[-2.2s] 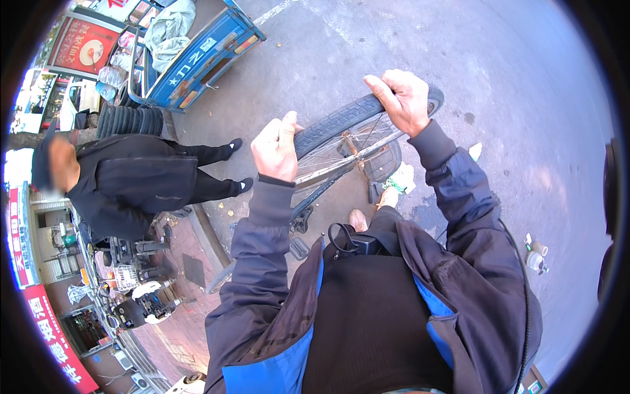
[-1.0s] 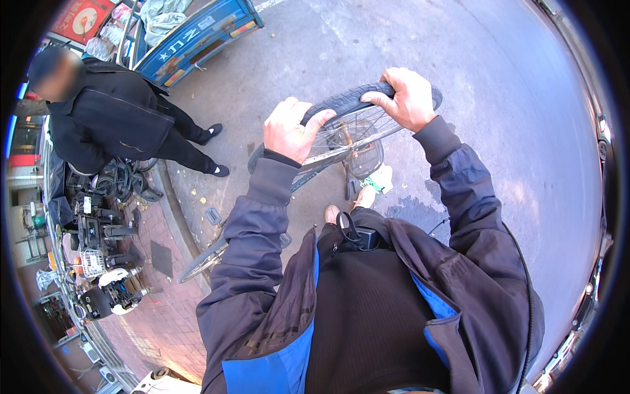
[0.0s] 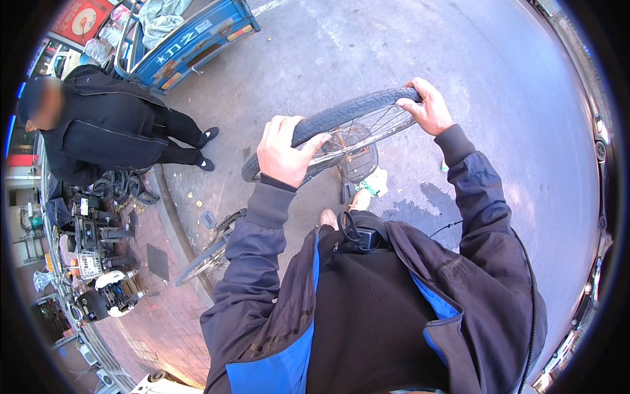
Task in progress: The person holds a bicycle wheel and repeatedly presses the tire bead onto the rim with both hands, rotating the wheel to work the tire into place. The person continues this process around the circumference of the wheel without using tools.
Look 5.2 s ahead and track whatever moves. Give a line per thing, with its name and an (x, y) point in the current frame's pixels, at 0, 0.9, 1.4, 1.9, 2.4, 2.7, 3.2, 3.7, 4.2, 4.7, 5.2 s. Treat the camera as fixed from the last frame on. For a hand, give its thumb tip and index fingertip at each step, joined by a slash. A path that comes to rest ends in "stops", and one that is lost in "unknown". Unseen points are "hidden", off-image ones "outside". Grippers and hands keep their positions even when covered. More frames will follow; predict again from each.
spoked bicycle wheel with black tire: (340, 133) (343, 127) (343, 130) (341, 134) (339, 132) (339, 135) (351, 140) (340, 135) stops
left hand: (327, 136)/(303, 123) (327, 120)/(309, 117) (333, 116)/(317, 113) (351, 113)/(332, 104) (290, 152)/(266, 135) (289, 145)/(273, 133) (300, 142)/(284, 123) (304, 133)/(296, 119) (304, 125)/(303, 103) (313, 121)/(313, 99) (316, 126)/(323, 100)
right hand: (394, 102)/(406, 90) (370, 106)/(385, 88) (356, 106)/(376, 91) (367, 109)/(383, 92) (418, 102)/(418, 83) (364, 119)/(357, 88) (346, 109)/(342, 100) (366, 109)/(350, 89) (361, 103)/(356, 97) (354, 104)/(349, 102) (358, 105)/(354, 98)

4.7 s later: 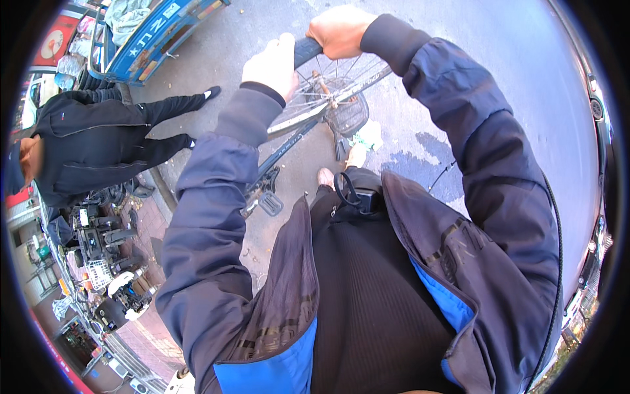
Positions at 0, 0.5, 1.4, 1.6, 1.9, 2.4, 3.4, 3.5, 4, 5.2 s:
spoked bicycle wheel with black tire: (321, 87) (321, 81) (327, 68) (341, 57) (343, 56) (329, 65) (317, 79) stops
left hand: (290, 68)/(286, 46) (293, 73)/(297, 46) (298, 82)/(280, 61) (297, 82)/(278, 63) (305, 69)/(279, 59) (297, 63)/(283, 62) (255, 106)/(239, 97) (255, 104)/(239, 98) (251, 98)/(239, 99) (230, 136)/(218, 130)
right hand: (330, 44)/(325, 44) (334, 43)/(329, 37) (329, 57)/(323, 30) (360, 55)/(359, 23) (358, 47)/(367, 27) (350, 34)/(366, 26) (406, 40)/(405, 26) (406, 40)/(405, 26) (369, 40)/(385, 26) (367, 49)/(386, 26)

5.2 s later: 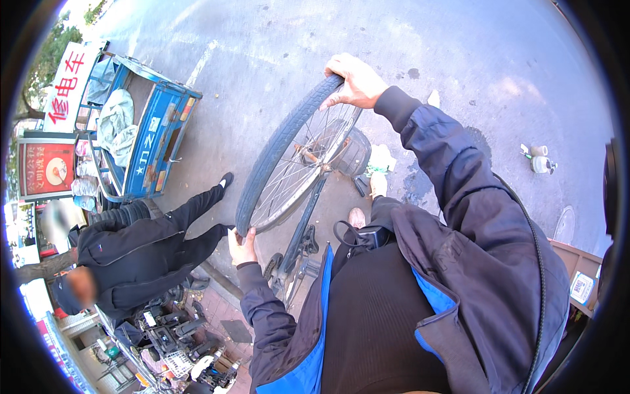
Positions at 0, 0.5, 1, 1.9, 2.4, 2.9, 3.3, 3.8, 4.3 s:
spoked bicycle wheel with black tire: (300, 153) (304, 143) (303, 144) (300, 149) (299, 147) (298, 147) (306, 141) (311, 143) (312, 141)
left hand: (253, 228)/(241, 225) (276, 177)/(250, 169) (248, 219)/(235, 217) (261, 202)/(243, 204) (260, 203)/(242, 208) (252, 219)/(237, 220) (244, 219)/(229, 225) (250, 211)/(233, 218) (239, 219)/(223, 222)
right hand: (323, 112)/(329, 76) (307, 133)/(306, 94) (324, 111)/(331, 77) (336, 103)/(347, 76) (338, 106)/(352, 78) (338, 108)/(350, 78) (349, 89)/(357, 77) (364, 85)/(362, 80) (362, 85)/(358, 88)

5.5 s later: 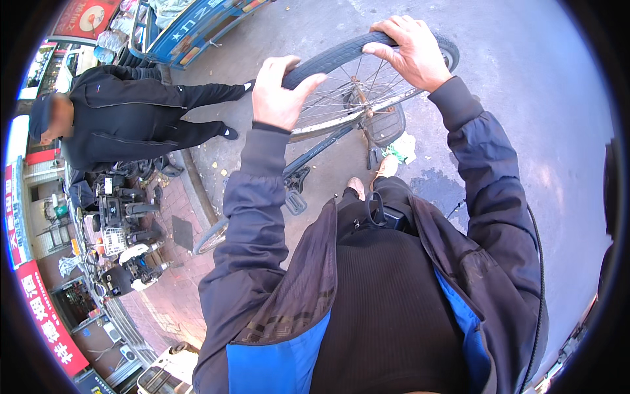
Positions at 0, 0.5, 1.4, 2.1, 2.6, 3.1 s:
left hand: (327, 78)/(303, 66) (324, 70)/(304, 65) (307, 63)/(297, 72) (276, 64)/(278, 77) (280, 80)/(287, 70) (392, 225)/(395, 221)
right hand: (364, 53)/(371, 28) (357, 54)/(375, 31) (388, 46)/(407, 34) (364, 58)/(387, 33) (402, 165)/(420, 157) (400, 287)/(400, 289)

